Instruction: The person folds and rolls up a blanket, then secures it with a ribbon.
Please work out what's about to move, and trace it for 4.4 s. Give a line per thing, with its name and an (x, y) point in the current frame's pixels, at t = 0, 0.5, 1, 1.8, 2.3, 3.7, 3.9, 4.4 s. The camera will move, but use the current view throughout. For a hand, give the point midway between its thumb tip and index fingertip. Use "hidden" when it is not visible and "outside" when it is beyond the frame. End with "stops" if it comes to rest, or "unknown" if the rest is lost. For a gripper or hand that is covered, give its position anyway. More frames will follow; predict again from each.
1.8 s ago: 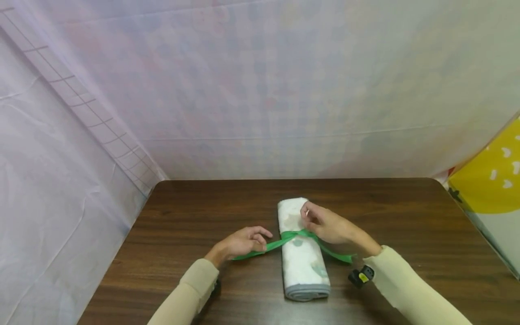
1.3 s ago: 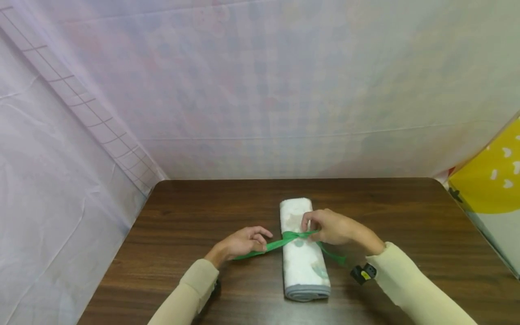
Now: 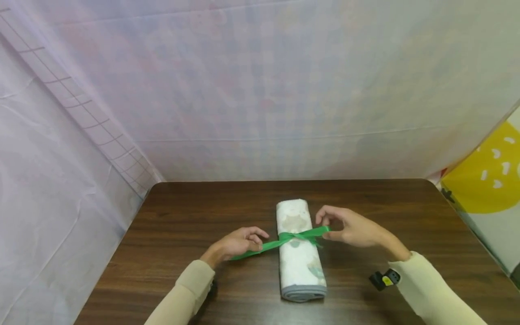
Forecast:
left hand: (273, 241) (272, 238) (268, 236) (257, 239) (265, 237) (286, 232) (288, 232) unknown
right hand: (325, 229) (332, 226) (339, 231) (342, 240) stops

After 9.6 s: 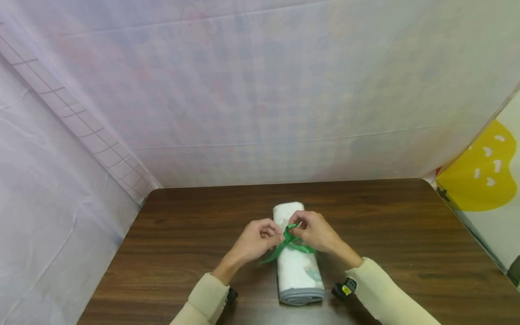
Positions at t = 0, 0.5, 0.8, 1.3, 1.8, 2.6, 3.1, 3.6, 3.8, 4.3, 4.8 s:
left hand: (290, 235) (293, 224) (297, 225) (294, 229) (294, 232) (299, 235) (300, 239) (301, 240) (299, 237) (298, 234) (296, 233)
right hand: (297, 228) (295, 228) (295, 227) (298, 239) (307, 238) (315, 240) (317, 240) (302, 231) stops

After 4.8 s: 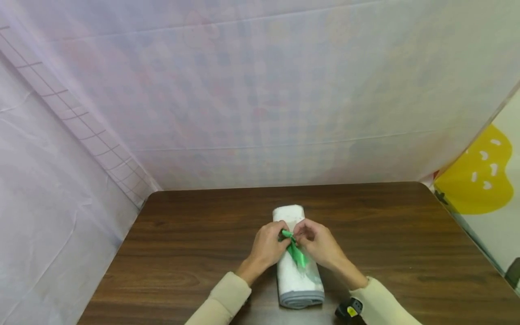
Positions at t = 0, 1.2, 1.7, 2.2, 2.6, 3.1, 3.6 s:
left hand: (296, 235) (296, 236) (290, 233) (288, 232) (286, 234) (284, 237) unknown
right hand: (303, 235) (301, 237) (301, 235) (305, 232) (311, 233) (317, 237) unknown

